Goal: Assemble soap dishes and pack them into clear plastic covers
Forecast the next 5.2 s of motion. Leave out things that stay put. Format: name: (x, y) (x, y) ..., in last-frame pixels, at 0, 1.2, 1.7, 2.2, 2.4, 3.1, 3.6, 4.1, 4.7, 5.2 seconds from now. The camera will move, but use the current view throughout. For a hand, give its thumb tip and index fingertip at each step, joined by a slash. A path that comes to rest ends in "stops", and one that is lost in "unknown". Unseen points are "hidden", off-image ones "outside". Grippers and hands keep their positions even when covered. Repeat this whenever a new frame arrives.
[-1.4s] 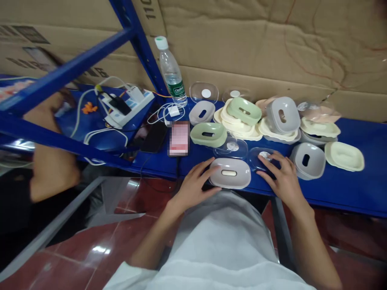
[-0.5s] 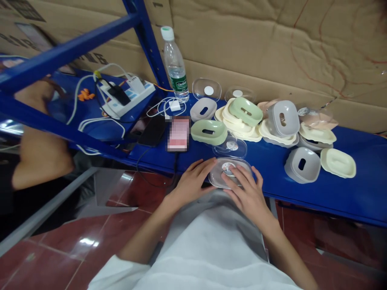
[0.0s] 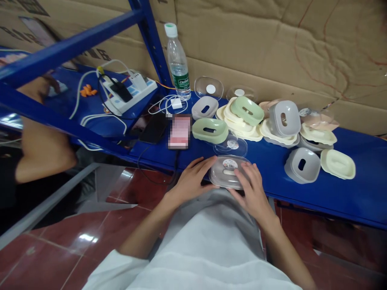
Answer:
gray slotted soap dish: (230, 173) (239, 169) (236, 168) (334, 195) (369, 205) (362, 175) stops
clear plastic cover: (230, 170) (240, 166) (236, 165) (341, 193) (378, 203) (367, 172) stops
gray slotted soap dish: (303, 165) (303, 165) (303, 165) (303, 165) (303, 165) (303, 162) (259, 161) (267, 159) (269, 159) (278, 158)
green slotted soap dish: (210, 130) (210, 130) (210, 130) (210, 130) (210, 130) (210, 130) (210, 130) (219, 132) (232, 136) (228, 135)
left hand: (219, 187)/(218, 158) (228, 184)/(229, 155) (226, 185)/(229, 156) (224, 176)/(229, 160) (224, 175)/(229, 165) (224, 174)/(228, 167) (220, 170)/(228, 158) (218, 148)/(224, 138) (226, 156)/(235, 146) (220, 156)/(226, 142)
right hand: (231, 187)/(233, 171) (248, 182)/(242, 171) (247, 184)/(238, 174) unknown

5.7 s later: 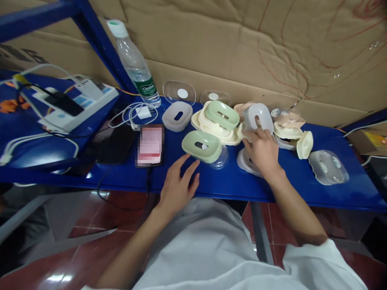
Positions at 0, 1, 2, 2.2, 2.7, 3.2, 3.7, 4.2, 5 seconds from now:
gray slotted soap dish: (247, 162) (257, 161) (214, 184) (203, 182) (197, 184) (203, 178) (206, 181) stops
cream soap dish tray: (245, 132) (219, 185) (214, 186) hidden hidden hidden hidden hidden hidden
clear plastic cover: (220, 156) (220, 156) (220, 156) (220, 157) (226, 160) (259, 158) (206, 178) stops
gray slotted soap dish: (259, 118) (259, 127) stops
left hand: (196, 174)/(200, 160) (204, 203)/(208, 197) (203, 202)/(203, 184) (195, 198)/(192, 181) (191, 197)/(189, 181) (196, 193)/(190, 163) (198, 196)/(193, 165) (198, 194)/(195, 166) (199, 196)/(195, 168)
right hand: (243, 138)/(243, 135) (245, 187)/(245, 174) (231, 186)/(227, 169) (213, 168)/(222, 138) (222, 169)/(228, 147) (259, 173)/(270, 156) (216, 199)/(217, 175) (218, 199)/(220, 174) (216, 199)/(214, 179)

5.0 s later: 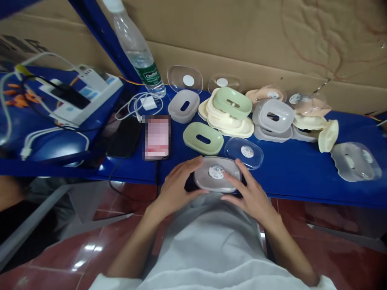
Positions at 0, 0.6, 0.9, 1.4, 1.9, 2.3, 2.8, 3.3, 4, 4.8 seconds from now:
gray slotted soap dish: (217, 176) (339, 182) (342, 169) (349, 163) stops
clear plastic cover: (217, 172) (347, 179) (348, 166) (354, 160) stops
green slotted soap dish: (203, 139) (203, 139) (203, 139) (203, 139) (204, 145) (192, 150) (199, 154) (207, 168) (215, 168) (217, 170)
cream soap dish tray: hidden hidden hidden (230, 124) (230, 124) (226, 126) (213, 171) (208, 175) (215, 170) hidden
clear plastic cover: (244, 153) (244, 153) (244, 153) (244, 153) (244, 153) (244, 153) (244, 153) (244, 153) (243, 158) (218, 167)
left hand: (208, 190)/(204, 162) (204, 181)/(206, 169) (203, 180)/(207, 173) (203, 178)/(208, 171) (204, 162)/(211, 151) (200, 166)/(207, 157) (205, 171)/(214, 163) (206, 187)/(211, 173) (207, 184)/(209, 166) (210, 185)/(204, 154)
right hand: (226, 194)/(225, 173) (318, 189)/(356, 184) (325, 176)/(362, 170) (258, 173)/(260, 155) (254, 151)/(248, 142) (232, 131)/(230, 129) (222, 179)/(216, 175) (225, 181)/(215, 171) (250, 174)/(252, 156) (226, 187)/(219, 171)

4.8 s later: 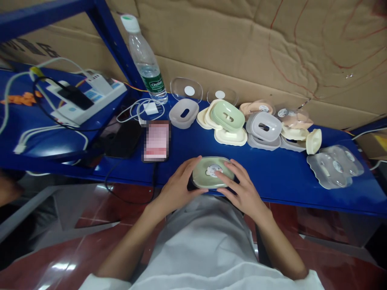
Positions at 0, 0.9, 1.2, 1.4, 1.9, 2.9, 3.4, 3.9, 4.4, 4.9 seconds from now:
green slotted soap dish: (213, 173) (249, 168) (299, 169) (305, 168) stops
clear plastic cover: (213, 171) (252, 167) (300, 167) (307, 167) stops
gray slotted soap dish: (265, 126) (265, 126) (265, 126) (265, 126) (265, 126) (265, 155) (226, 163) (217, 163) (219, 162) (217, 169)
cream soap dish tray: (231, 136) (231, 136) (231, 136) (231, 136) (231, 136) (227, 147) (214, 172) (217, 165) (219, 165) hidden
left hand: (205, 188)/(201, 158) (203, 183)/(203, 159) (204, 173)/(206, 160) (207, 161)/(208, 148) (221, 179)/(233, 164) (221, 166)/(226, 155) (209, 179)/(217, 164) (206, 177)/(209, 168) (210, 177)/(212, 166) (208, 181)/(208, 172)
right hand: (220, 190)/(215, 174) (250, 184)/(257, 170) (287, 179)/(309, 169) (267, 172)/(278, 158) (256, 162)/(265, 145) (261, 163)/(258, 156) (225, 178)/(218, 172) (242, 155)/(235, 146) (228, 179)/(223, 166) (253, 122)/(254, 105)

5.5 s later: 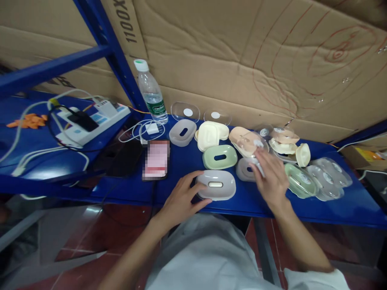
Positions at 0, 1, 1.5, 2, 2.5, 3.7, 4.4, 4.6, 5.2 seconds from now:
gray slotted soap dish: (215, 184) (215, 185) (215, 186) (216, 187) (281, 195) (291, 193) stops
clear plastic cover: (253, 146) (217, 182) (216, 183) (217, 184) (285, 194) (294, 191) stops
green slotted soap dish: (220, 157) (220, 157) (220, 157) (220, 157) (220, 157) (184, 174) (215, 170) (217, 169) (216, 173)
cream soap dish tray: (209, 135) (209, 135) (209, 135) (209, 135) (209, 135) (202, 155) (218, 180) (221, 180) hidden
left hand: (208, 199)/(207, 189) (209, 201)/(206, 171) (209, 201)/(206, 172) (210, 202)/(208, 174) (210, 190)/(213, 170) (183, 193)/(183, 192) (204, 189)/(206, 181) (203, 183)/(206, 174) (205, 186)/(207, 179)
right hand: (251, 167)/(254, 150) (223, 200)/(216, 186) (224, 202)/(214, 186) (223, 203)/(216, 188) (278, 209)/(286, 195) (211, 182)/(211, 167) (227, 188)/(224, 170) (229, 182)/(227, 167) (226, 187)/(221, 174)

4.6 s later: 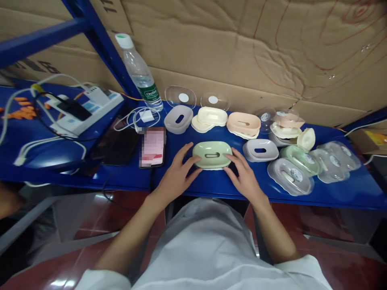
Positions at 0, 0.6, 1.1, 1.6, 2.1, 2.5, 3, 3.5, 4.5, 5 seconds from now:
green slotted soap dish: (212, 155) (211, 159) (209, 160) (210, 160) (207, 164) (210, 170) (210, 167) (214, 162) (331, 166) (357, 185)
clear plastic cover: (215, 101) (215, 101) (215, 101) (214, 100) (213, 152) (210, 166) (210, 164) (213, 159) (345, 164) (364, 183)
left hand: (199, 169)/(202, 160) (202, 172)/(203, 165) (200, 175)/(205, 168) (199, 175)/(205, 167) (198, 176)/(192, 161) (198, 178)/(198, 155) (199, 179)/(201, 157) (201, 179)/(201, 155) (200, 177)/(203, 162) (208, 172)/(210, 166)
right hand: (226, 168)/(224, 153) (223, 173)/(218, 161) (223, 169)/(217, 158) (223, 102)/(221, 94) (223, 157)/(218, 154) (210, 185)/(204, 168) (211, 184)/(203, 169) (215, 179)/(211, 162) (311, 184)/(353, 175) (339, 184)/(374, 185)

